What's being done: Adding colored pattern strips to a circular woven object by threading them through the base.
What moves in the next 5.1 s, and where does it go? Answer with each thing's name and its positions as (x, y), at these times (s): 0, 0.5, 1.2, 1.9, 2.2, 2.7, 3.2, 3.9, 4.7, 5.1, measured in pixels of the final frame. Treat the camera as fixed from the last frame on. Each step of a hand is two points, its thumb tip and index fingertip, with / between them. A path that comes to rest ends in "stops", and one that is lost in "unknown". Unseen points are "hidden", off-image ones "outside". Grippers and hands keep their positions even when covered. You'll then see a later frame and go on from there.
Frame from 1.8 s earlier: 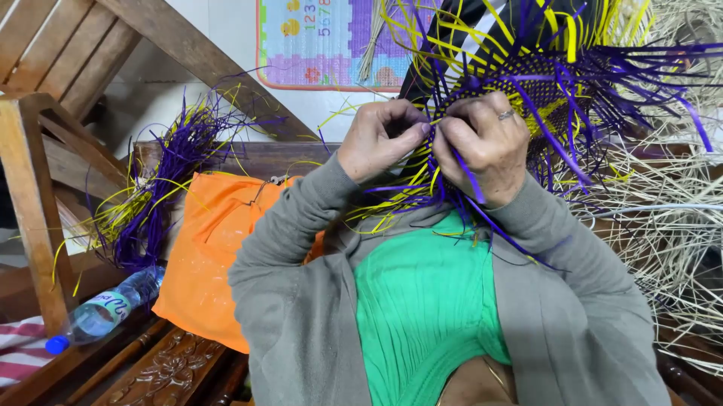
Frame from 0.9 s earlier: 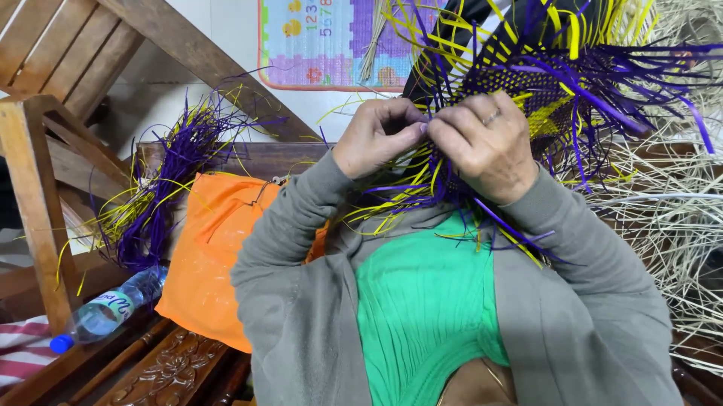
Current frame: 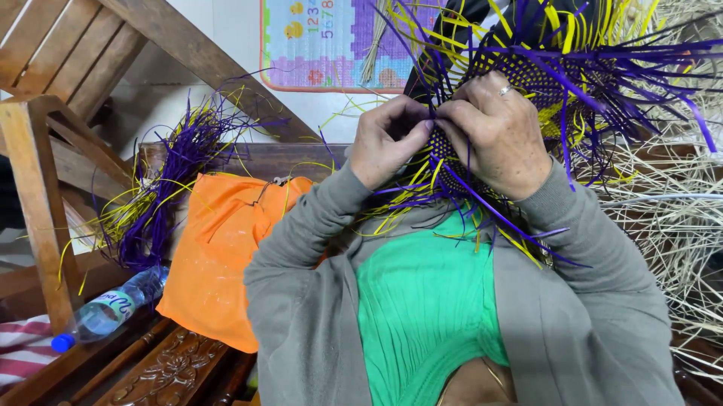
purple and yellow circular woven piece with star pattern: (525, 107) (531, 108) (528, 110) (532, 108) (537, 106) (537, 105) (536, 108) (530, 109) (524, 108) (513, 79)
left hand: (429, 123)/(427, 122) (432, 128)/(429, 129) (433, 122)/(433, 121) (432, 123)/(438, 117) (441, 124)/(436, 114) (440, 124)/(441, 119) (437, 96)/(428, 111) (419, 116)/(422, 119) (421, 115)/(422, 122) (394, 125)/(399, 119)
right hand: (436, 116)/(444, 108) (437, 112)/(440, 112) (441, 121)/(444, 118) (444, 119)/(445, 119) (453, 144)/(447, 150) (452, 117)/(441, 113) (423, 136)/(420, 143) (425, 140)/(434, 113) (427, 144)/(429, 106) (416, 128)/(408, 122)

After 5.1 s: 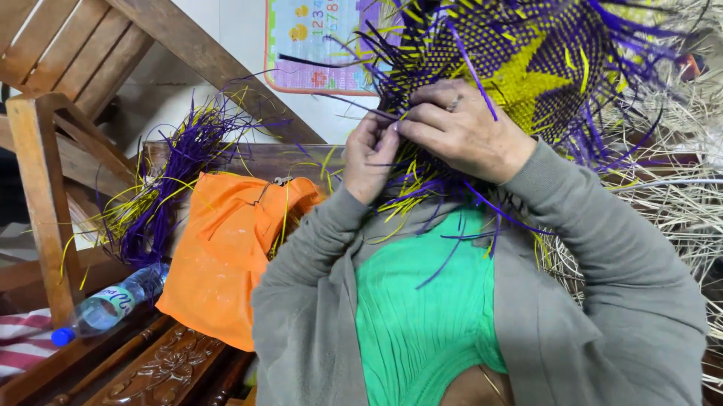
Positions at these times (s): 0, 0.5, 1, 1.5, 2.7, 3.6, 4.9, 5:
purple and yellow circular woven piece with star pattern: (508, 85) (456, 113) (457, 137) (448, 140) (489, 130) stops
left hand: (392, 128)/(397, 123) (365, 159)/(367, 162) (382, 178)/(381, 173) (379, 173)/(382, 175) (398, 154)/(398, 159) (403, 155)/(405, 154) stops
right hand: (411, 132)/(404, 126) (394, 185)/(388, 182) (386, 172)/(382, 169) (387, 165)/(375, 173) (414, 179)/(407, 168) (427, 172)/(422, 157) (416, 153)/(418, 151) (415, 150)/(419, 150)

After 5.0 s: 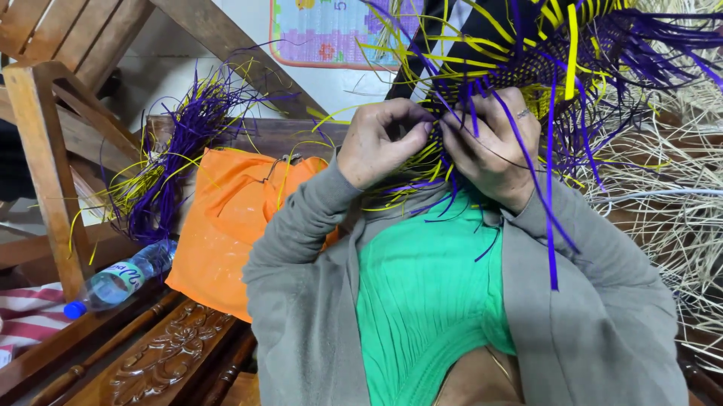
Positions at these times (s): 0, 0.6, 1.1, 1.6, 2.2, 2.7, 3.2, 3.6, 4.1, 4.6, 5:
purple and yellow circular woven piece with star pattern: (531, 92) (525, 99) (527, 96) (525, 92) (536, 87) (534, 92) (537, 87) (545, 87) (544, 88) (534, 96) (542, 90)
left hand: (425, 127)/(429, 124) (426, 126)/(425, 127) (432, 127)/(431, 129) (427, 130)/(429, 128) (430, 125)/(430, 119) (428, 118)/(428, 117) (436, 125)/(431, 118) (435, 128)/(439, 121) (441, 119)/(440, 126) stops
right hand: (445, 119)/(449, 119) (581, 83)/(595, 103) (432, 156)/(461, 152) (441, 145)/(436, 140) (440, 115)/(444, 112) (448, 137)/(442, 138) (455, 112)/(456, 115) (449, 127)/(452, 118) (461, 127)/(451, 131) (474, 155)/(471, 158) (454, 119)/(451, 115)

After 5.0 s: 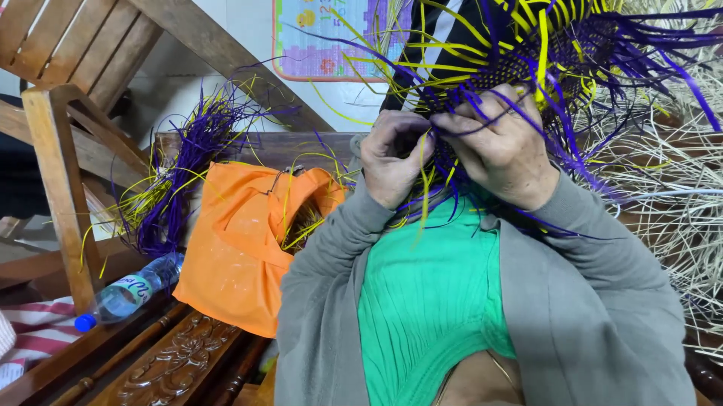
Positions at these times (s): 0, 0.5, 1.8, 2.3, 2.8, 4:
purple and yellow circular woven piece with star pattern: (525, 95) (489, 109) (477, 61) (437, 47) (414, 45) (416, 48)
left hand: (434, 131)/(427, 126) (427, 132)/(425, 125) (376, 91)/(376, 92) (346, 81)/(340, 123) (338, 77)/(331, 118) (335, 78)/(335, 89)
right hand: (443, 125)/(439, 122) (429, 162)/(431, 146) (617, 133)/(616, 131) outside outside (709, 132)/(708, 127)

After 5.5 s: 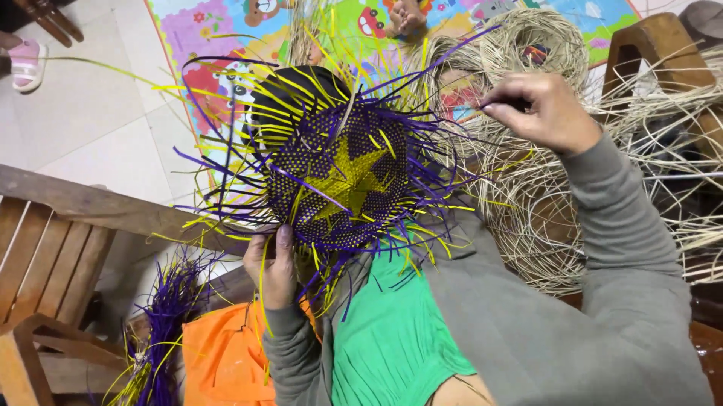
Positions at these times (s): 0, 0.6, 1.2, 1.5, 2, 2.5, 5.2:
purple and yellow circular woven piece with star pattern: (342, 180) (359, 176) (358, 182) (358, 180) (363, 180) (342, 183) (308, 119)
left hand: (282, 228)/(285, 231) (346, 321)/(365, 285) (384, 224)/(387, 217) (389, 225)/(394, 218) (385, 226)/(385, 223) (371, 228)/(371, 222) (326, 139)/(319, 114)
right hand: (485, 110)/(482, 106) (392, 203)/(386, 203) (399, 222)/(410, 228) (403, 218)/(412, 220) (391, 216)/(405, 227) (385, 226)/(385, 222) unknown

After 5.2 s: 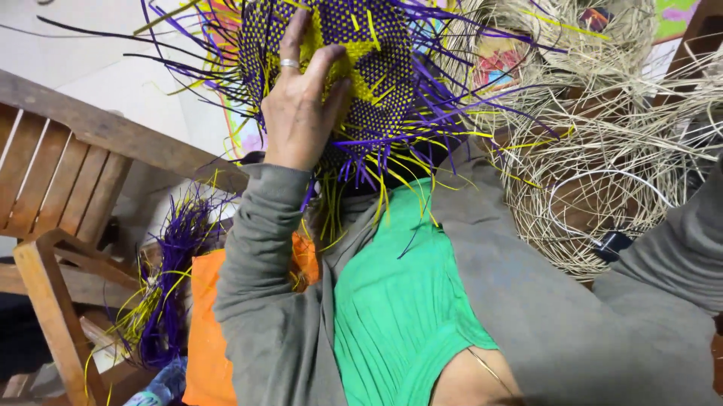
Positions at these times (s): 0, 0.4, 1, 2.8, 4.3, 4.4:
purple and yellow circular woven piece with star pattern: (330, 62) (335, 64) (335, 70) hidden hidden (347, 94)

